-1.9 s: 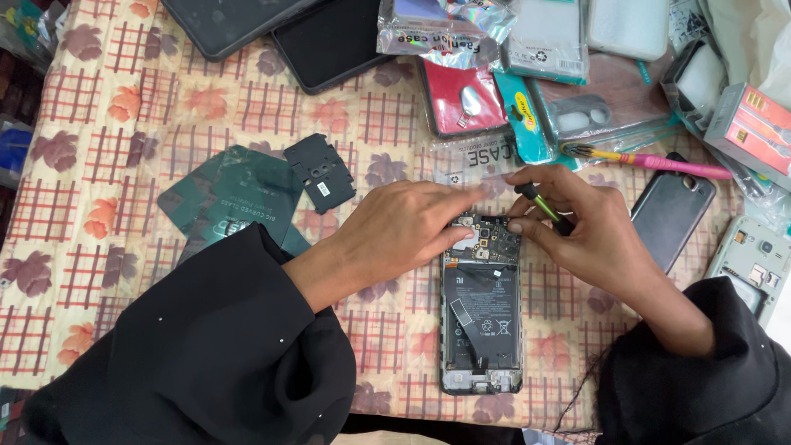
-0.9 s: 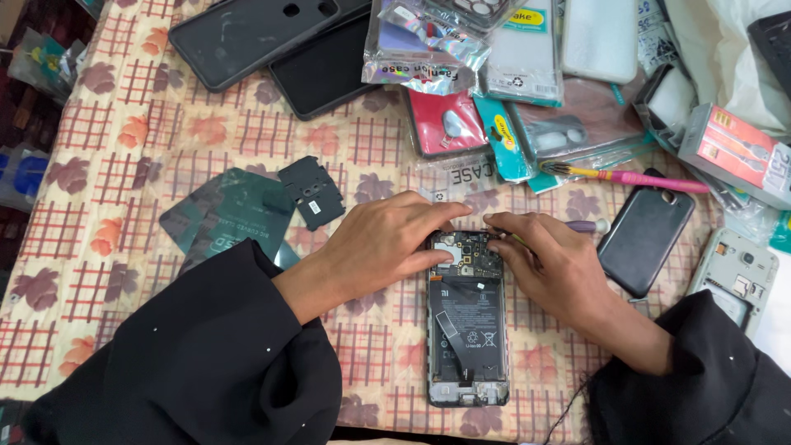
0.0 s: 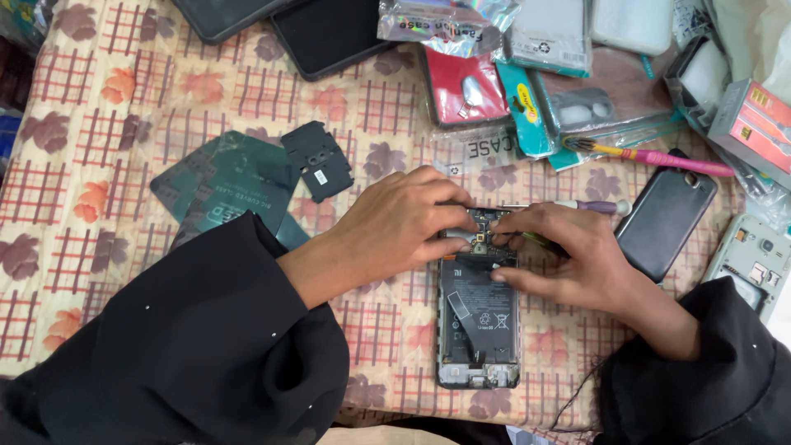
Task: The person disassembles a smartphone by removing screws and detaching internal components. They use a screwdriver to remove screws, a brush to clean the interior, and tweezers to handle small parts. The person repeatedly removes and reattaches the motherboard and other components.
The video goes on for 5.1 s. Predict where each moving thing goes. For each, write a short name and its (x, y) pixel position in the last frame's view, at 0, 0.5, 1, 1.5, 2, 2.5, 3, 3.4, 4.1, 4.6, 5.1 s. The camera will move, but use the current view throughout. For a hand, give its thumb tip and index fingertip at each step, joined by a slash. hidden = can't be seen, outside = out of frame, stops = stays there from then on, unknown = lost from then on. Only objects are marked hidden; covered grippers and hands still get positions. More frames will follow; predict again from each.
green and black screwdriver: (534, 239) (525, 219) hidden hidden hidden hidden (615, 235) (563, 226) (551, 223) (557, 219) (564, 204)
black plastic motherboard cover: (318, 161) (318, 161) (318, 161) (318, 161) (318, 161) (318, 161) (318, 161) (318, 161) (332, 162) (342, 163) (483, 236)
left hand: (459, 251)/(465, 227) (463, 252)/(465, 233) (461, 264)/(463, 248) (458, 245)/(467, 234) (455, 249)/(467, 235) (452, 251)/(464, 235) (461, 251)/(463, 223) (464, 250)/(461, 225) (395, 197)/(397, 139) (328, 188)/(337, 136) (487, 271)/(470, 203)
right hand: (501, 269)/(503, 226) (498, 256)/(492, 204) (524, 256)/(487, 212) (459, 314)/(458, 287) (466, 307)/(477, 258) (483, 297)/(478, 269) (616, 239)/(642, 218) (532, 245)/(568, 204) (537, 248)/(559, 201) (542, 251)/(582, 198) (545, 233)/(600, 169)

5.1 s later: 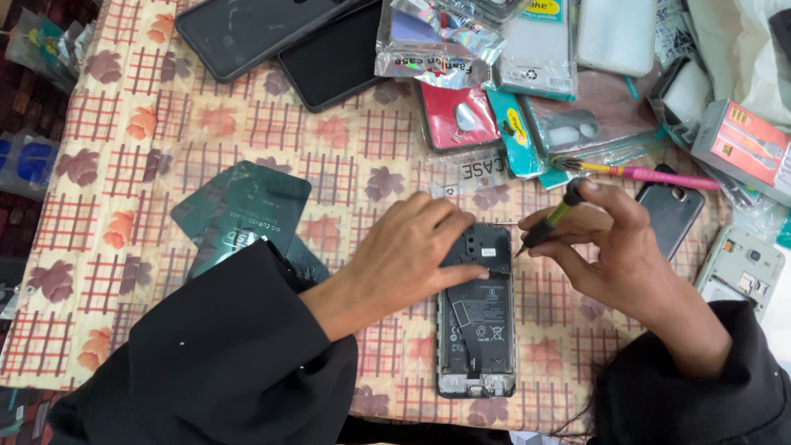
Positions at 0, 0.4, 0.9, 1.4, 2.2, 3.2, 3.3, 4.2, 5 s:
left hand: (484, 282)/(466, 217) (485, 281)/(476, 226) (473, 270)/(471, 220) (468, 265)/(473, 220) (445, 215)/(438, 188) (457, 246)/(455, 233) (468, 244)/(469, 239) (459, 247)/(478, 242) (458, 252)/(476, 241)
right hand: (539, 244)/(583, 185) (539, 249)/(580, 193) (540, 251)/(590, 199) (538, 252)/(596, 197) (540, 254)/(596, 198) (530, 253)/(579, 200) (531, 252)/(579, 197) (528, 248)/(576, 195) (527, 250)/(571, 200)

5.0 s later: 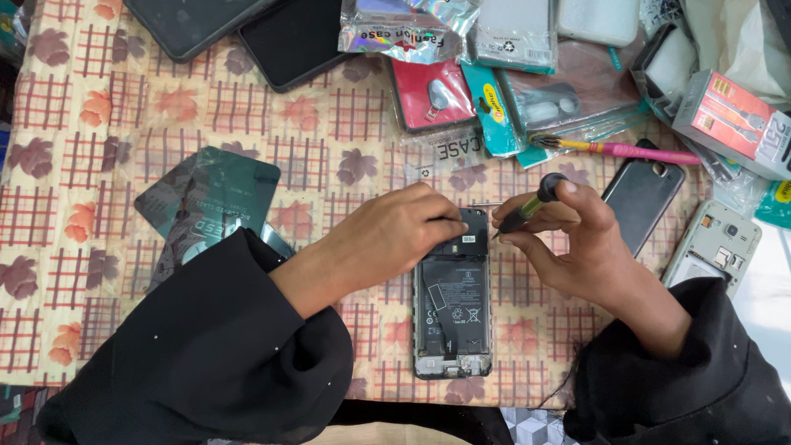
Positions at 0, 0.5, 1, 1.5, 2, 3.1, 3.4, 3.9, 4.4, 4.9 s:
green and black screwdriver: (528, 209) (553, 225) (543, 230) (542, 229) (515, 227) (525, 199) (525, 211) (525, 206) (526, 210) (526, 226)
left hand: (439, 241)/(457, 230) (453, 250)/(457, 231) (453, 251)/(460, 232) (453, 251)/(459, 230) (450, 254)/(458, 228) (449, 261)/(462, 222) (445, 263)/(453, 213) (444, 260)/(449, 212) stops
right hand: (510, 236)/(553, 186) (509, 237)/(587, 213) (503, 237)/(578, 231) (503, 244)/(537, 215) (491, 250)/(554, 230) (500, 236)/(563, 200) (493, 244)/(559, 211) (495, 231)/(559, 207) (491, 242)/(561, 205) (487, 238)/(561, 220)

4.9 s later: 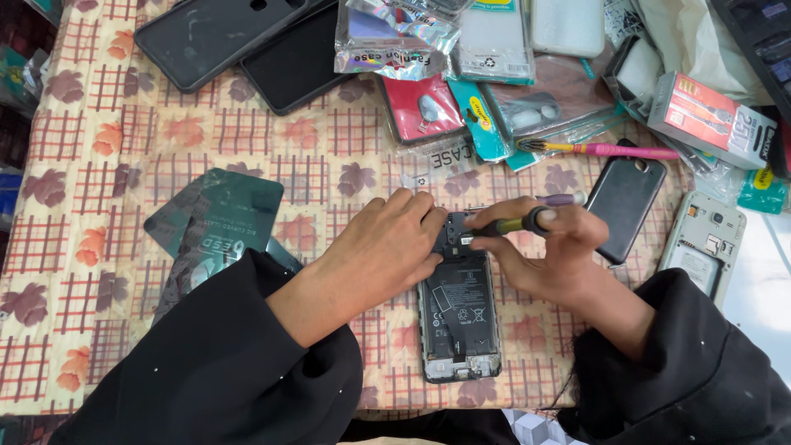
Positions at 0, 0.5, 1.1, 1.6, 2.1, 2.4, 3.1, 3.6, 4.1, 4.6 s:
green and black screwdriver: (507, 225) (505, 225) (535, 185) (517, 207) (515, 224) (517, 222) (506, 224) (507, 218) (504, 220) (508, 215)
left hand: (433, 266)/(433, 223) (424, 245)/(441, 216) (430, 243)/(449, 221) (433, 264)/(439, 209) (433, 264)/(433, 216) (433, 263)/(433, 215) (431, 265)/(426, 220) (431, 264)/(428, 217) (443, 259)/(433, 212) (435, 265)/(431, 216)
right hand: (472, 240)/(537, 215) (488, 248)/(535, 216) (504, 208)/(587, 157) (485, 232)/(551, 187) (483, 236)/(547, 218) (487, 228)/(543, 218) (486, 247)/(545, 219) (487, 234)/(539, 205) (484, 238)/(545, 202) (491, 234)/(538, 204)

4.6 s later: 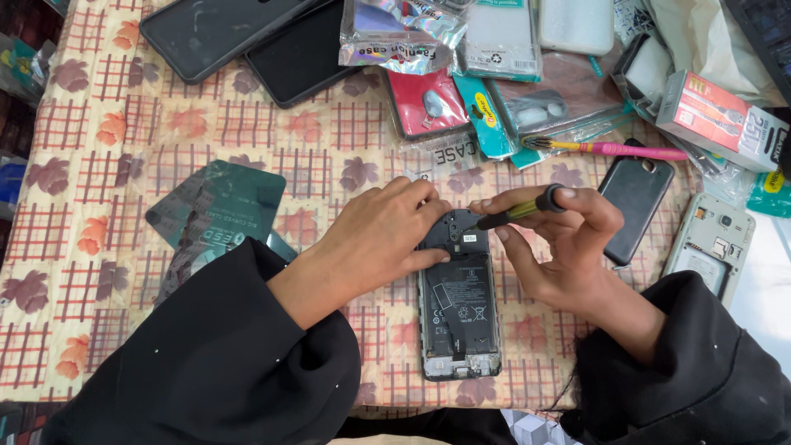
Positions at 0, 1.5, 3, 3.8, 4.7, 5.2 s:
green and black screwdriver: (518, 211) (536, 197) (517, 208) (593, 200) (542, 197) (544, 210)
black plastic motherboard cover: (455, 232) (463, 232) (457, 224) (407, 174) (348, 168) (351, 172)
left hand: (441, 261)/(439, 212) (451, 257)/(443, 209) (433, 237)/(449, 223) (368, 175)/(383, 140) (323, 190)/(314, 171) (324, 193)/(316, 150)
right hand: (499, 232)/(550, 201) (497, 215)/(576, 169) (489, 225)/(551, 190) (546, 201)/(670, 193) (509, 200)/(582, 188) (511, 215)/(584, 205)

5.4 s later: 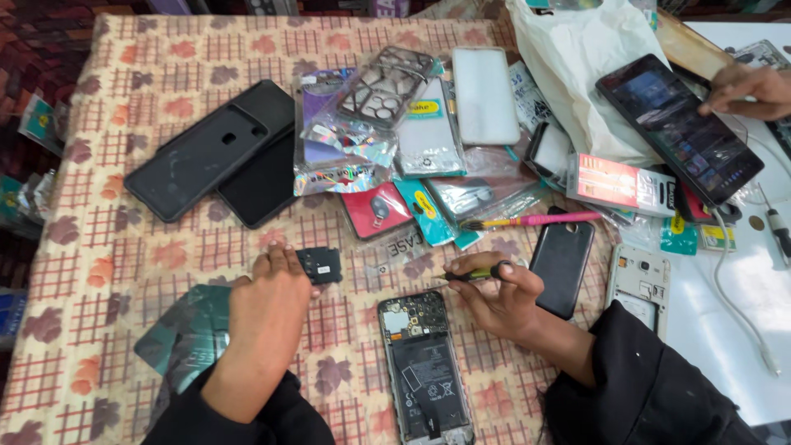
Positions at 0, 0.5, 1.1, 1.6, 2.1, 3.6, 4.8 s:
green and black screwdriver: (477, 273) (483, 255) (479, 254) (489, 242) (485, 246) (474, 253) (476, 235)
left hand: (293, 283)/(281, 247) (352, 294)/(363, 255) (420, 347)/(417, 297) (408, 331)/(402, 287) (406, 325)/(404, 296) (412, 334)/(400, 286) (420, 334)/(407, 320)
right hand: (454, 280)/(499, 263) (461, 267)/(509, 239) (454, 266)/(499, 237) (460, 261)/(519, 219) (457, 264)/(508, 222) (449, 274)/(495, 228) (459, 253)/(507, 186)

